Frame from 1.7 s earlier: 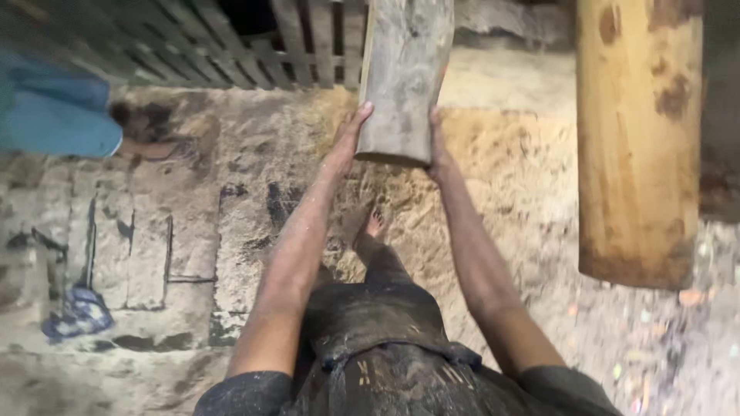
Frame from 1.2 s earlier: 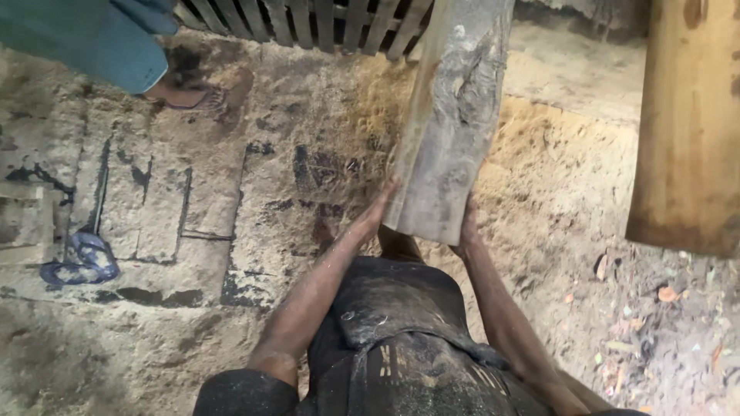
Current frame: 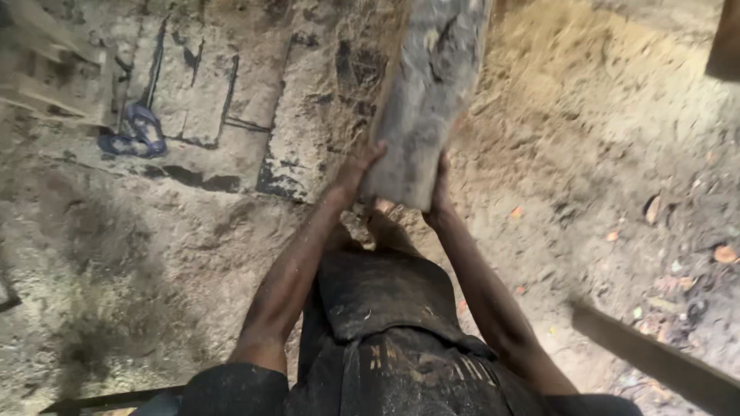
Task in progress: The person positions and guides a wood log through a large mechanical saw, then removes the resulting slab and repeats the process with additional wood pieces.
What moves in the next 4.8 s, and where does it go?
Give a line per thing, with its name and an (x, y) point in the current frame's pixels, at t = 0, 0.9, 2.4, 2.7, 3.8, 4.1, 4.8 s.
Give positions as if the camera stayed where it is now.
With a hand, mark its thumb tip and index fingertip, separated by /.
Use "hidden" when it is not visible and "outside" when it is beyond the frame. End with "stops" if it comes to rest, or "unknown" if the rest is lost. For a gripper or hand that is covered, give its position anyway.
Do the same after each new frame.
gray knotted wood log: (430, 98) (422, 156) (411, 130) (407, 126) (407, 152) (409, 148) (413, 143)
left hand: (381, 153)/(368, 139) (373, 270)/(355, 243) (365, 218)/(348, 201) (361, 210)/(347, 195) (360, 248)/(347, 221) (360, 245)/(347, 217) (362, 241)/(348, 212)
right hand: (447, 160)/(416, 152) (443, 272)/(419, 263) (440, 220)/(408, 219) (441, 204)/(408, 205) (436, 242)/(412, 234) stops

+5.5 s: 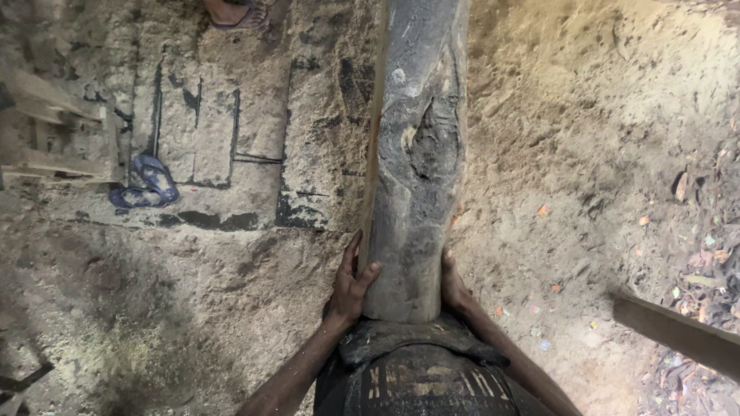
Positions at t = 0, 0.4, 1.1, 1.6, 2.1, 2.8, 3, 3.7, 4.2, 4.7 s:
gray knotted wood log: (417, 159) (414, 159) (414, 152) (416, 142) (411, 126) (417, 95) (424, 108) (420, 143) (418, 139) (423, 128)
left hand: (377, 266)/(358, 230) (376, 266)/(357, 231) (375, 262)/(358, 226) (374, 255)/(356, 218) (370, 234)/(352, 203) (363, 193)/(357, 178) (367, 207)/(369, 212) (358, 246)/(362, 241) (358, 240)/(367, 240) (360, 233)/(368, 233)
right hand: (452, 257)/(421, 244) (449, 252)/(422, 243) (448, 246)/(418, 241) (447, 243)/(422, 235) (443, 220)/(414, 216) (449, 182)/(418, 184) (460, 199)/(426, 195) (452, 243)/(421, 229) (452, 235)/(421, 222) (456, 231)/(421, 221)

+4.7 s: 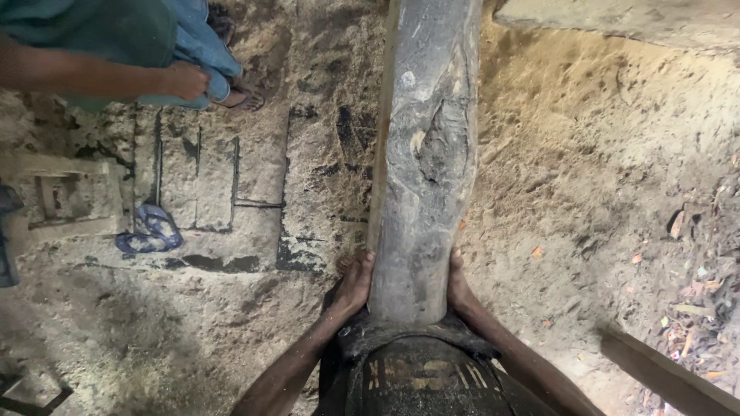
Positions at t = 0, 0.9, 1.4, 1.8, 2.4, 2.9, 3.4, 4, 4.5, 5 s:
gray knotted wood log: (427, 159) (427, 154) (425, 151) (426, 149) (424, 140) (429, 115) (426, 83) (424, 125) (428, 124) (428, 120)
left hand: (367, 259)/(375, 261) (366, 253)/(368, 247) (364, 249)/(374, 245) (367, 245)/(369, 237) (385, 262)/(359, 213) (387, 235)/(364, 190) (384, 200)/(366, 163) (387, 228)/(365, 183) (384, 247)/(364, 199) (385, 239)/(363, 192)
right hand: (461, 257)/(426, 249) (459, 252)/(430, 239) (459, 244)/(428, 235) (461, 241)/(426, 232) (457, 233)/(425, 224) (460, 210)/(427, 203) (452, 179)/(419, 178) (458, 206)/(426, 195) (455, 221)/(425, 213) (455, 217)/(433, 204)

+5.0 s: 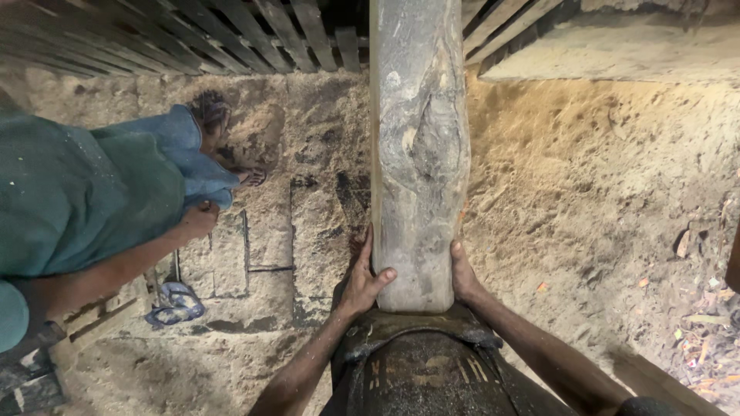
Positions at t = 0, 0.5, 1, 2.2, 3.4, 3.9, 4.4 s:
gray knotted wood log: (420, 155) (418, 146) (425, 138) (422, 106) (413, 54) (429, 39) (430, 14)
left hand: (392, 272)/(367, 228) (394, 264)/(369, 221) (398, 256)/(373, 211) (392, 230)/(365, 185) (363, 138)/(359, 123) (366, 158)/(390, 140) (368, 125)/(383, 112)
right hand: (457, 243)/(437, 232) (461, 233)/(431, 225) (467, 221)/(440, 214) (463, 197)/(436, 190) (457, 114)/(431, 111) (474, 116)/(459, 101) (482, 77)/(467, 64)

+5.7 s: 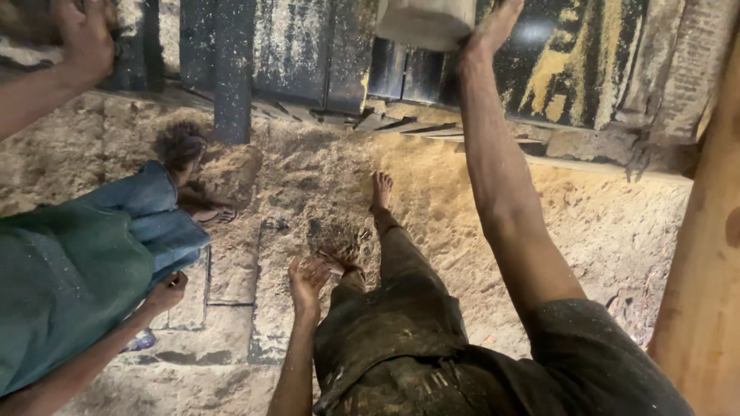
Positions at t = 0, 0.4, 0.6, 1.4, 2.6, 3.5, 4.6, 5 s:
gray knotted wood log: (425, 21) hidden hidden hidden (511, 47) (441, 271) (392, 336) (380, 361)
left hand: (297, 264)/(298, 254) (283, 290)/(285, 278) (279, 291)/(287, 281) (283, 297)/(288, 282) (299, 316)/(303, 305) (398, 335)/(395, 312) (345, 385)/(360, 373) outside
right hand: outside (543, 217)/(538, 207) (488, 312)/(496, 301) (482, 248)/(475, 239) (534, 32)/(551, 29) (456, 349)/(421, 330) (409, 400)/(373, 370) outside

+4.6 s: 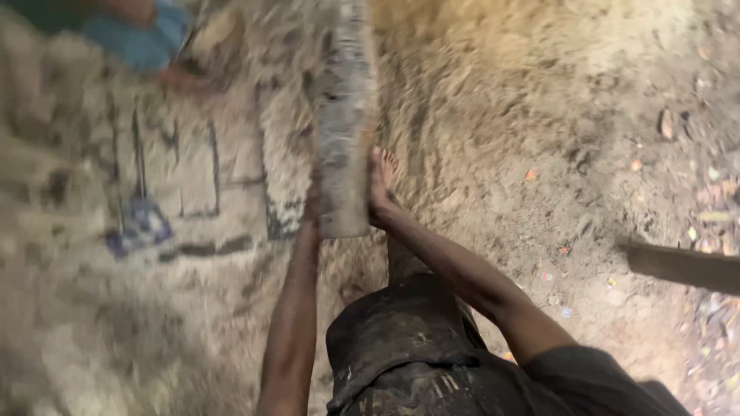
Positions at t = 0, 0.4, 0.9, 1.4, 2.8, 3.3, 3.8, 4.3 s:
gray knotted wood log: (347, 118) (359, 177) (341, 202) (340, 215) (326, 168) stops
left hand: (320, 185)/(338, 182) (344, 286)/(350, 282) (329, 295)/(352, 299) (330, 302)/(346, 301) (305, 247)/(324, 259) (305, 245)/(326, 256) (305, 241)/(325, 258) (302, 239)/(323, 253)
right hand: (378, 164)/(348, 175) (398, 255)/(373, 256) (384, 271)/(362, 270) (385, 277)/(358, 284) (369, 230)/(346, 245) stops

